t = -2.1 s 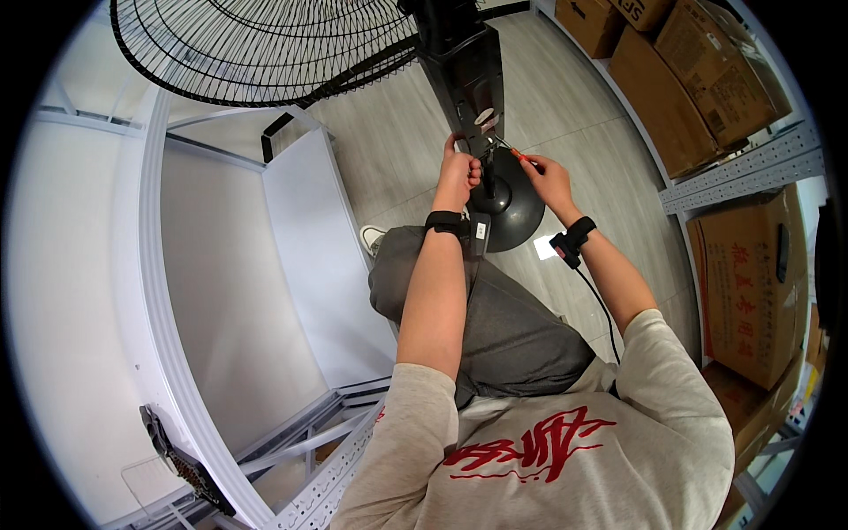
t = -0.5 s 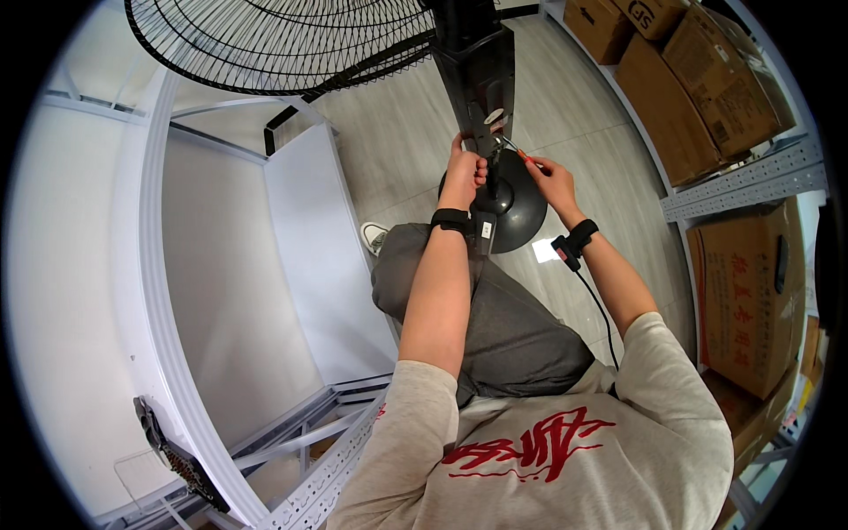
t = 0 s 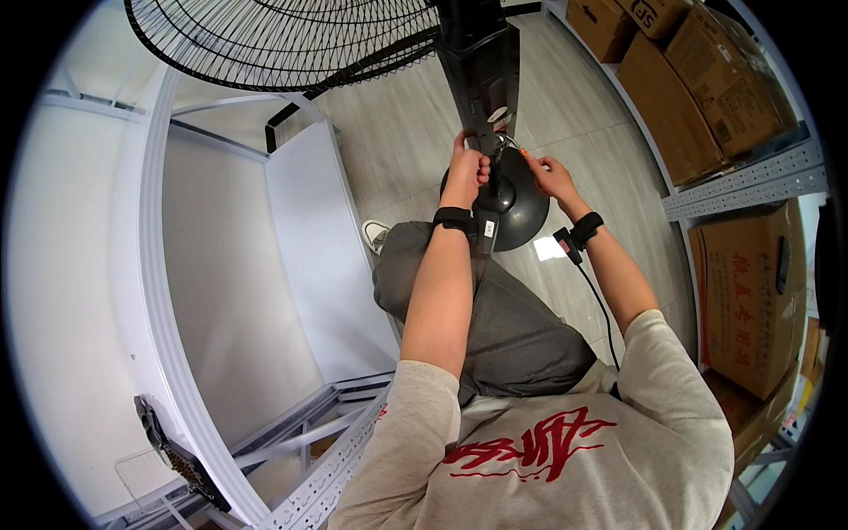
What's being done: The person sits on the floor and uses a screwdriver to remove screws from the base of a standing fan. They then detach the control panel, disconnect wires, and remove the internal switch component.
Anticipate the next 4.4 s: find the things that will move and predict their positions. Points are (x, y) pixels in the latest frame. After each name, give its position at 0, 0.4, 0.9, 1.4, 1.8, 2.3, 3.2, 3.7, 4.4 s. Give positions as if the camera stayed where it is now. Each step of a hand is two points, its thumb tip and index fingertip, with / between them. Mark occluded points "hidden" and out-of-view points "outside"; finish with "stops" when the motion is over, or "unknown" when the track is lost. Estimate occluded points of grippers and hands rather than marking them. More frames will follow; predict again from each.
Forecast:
orange and black screwdriver: (526, 155) (525, 155) (531, 156) (535, 165) (528, 179) (505, 185) (504, 174) stops
left hand: (481, 157)/(470, 131) (481, 156)/(469, 131) (484, 156)/(473, 130) (480, 156)/(480, 151) (481, 156)/(487, 158) (474, 150)/(485, 158) (465, 150)/(463, 128) (472, 151)/(473, 127) (472, 152)/(473, 128)
right hand: (528, 159)/(531, 169) (526, 158)/(533, 170) (531, 157)/(536, 164) (535, 172)/(542, 173) (531, 187)/(534, 189) (510, 191)/(514, 194) (507, 182)/(509, 185) stops

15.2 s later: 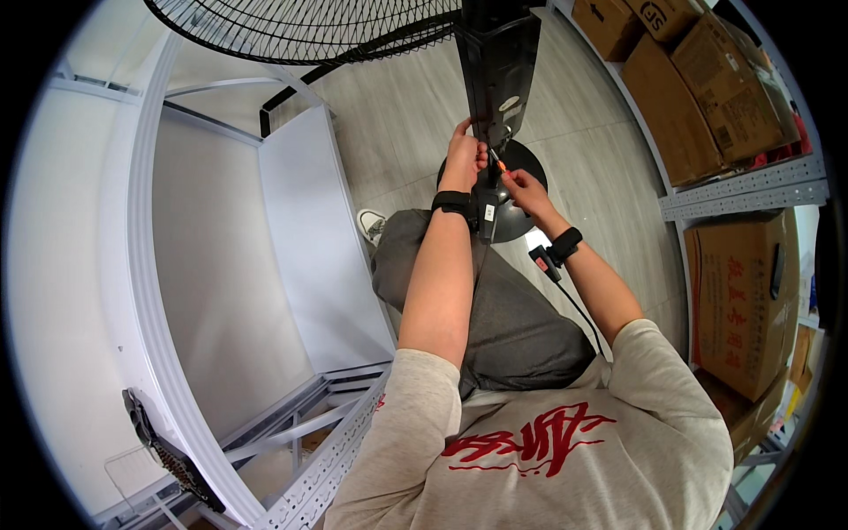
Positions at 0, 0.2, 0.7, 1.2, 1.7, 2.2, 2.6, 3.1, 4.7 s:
orange and black screwdriver: (504, 168) (503, 169) (512, 180) (502, 172) (515, 179) (557, 145) (549, 151) (481, 119) (128, 296)
bunch of small metal screws: hidden hidden hidden (475, 152) (476, 155) (471, 148) (462, 144) (448, 139) hidden
left hand: (475, 143)/(473, 118) (473, 144)/(471, 119) (474, 145)/(469, 119) (479, 139)/(473, 118) (482, 144)/(471, 117) (470, 140)/(472, 117) (473, 138)/(476, 113) (441, 126)/(445, 118) (150, 311)/(139, 318)
right hand: (502, 175)/(505, 182) (501, 174)/(505, 184) (512, 188)/(511, 196) (507, 180)/(505, 193) (512, 189)/(518, 201) (542, 153)/(551, 171) (534, 157)/(543, 176) (472, 133)/(480, 148) (142, 304)/(145, 288)

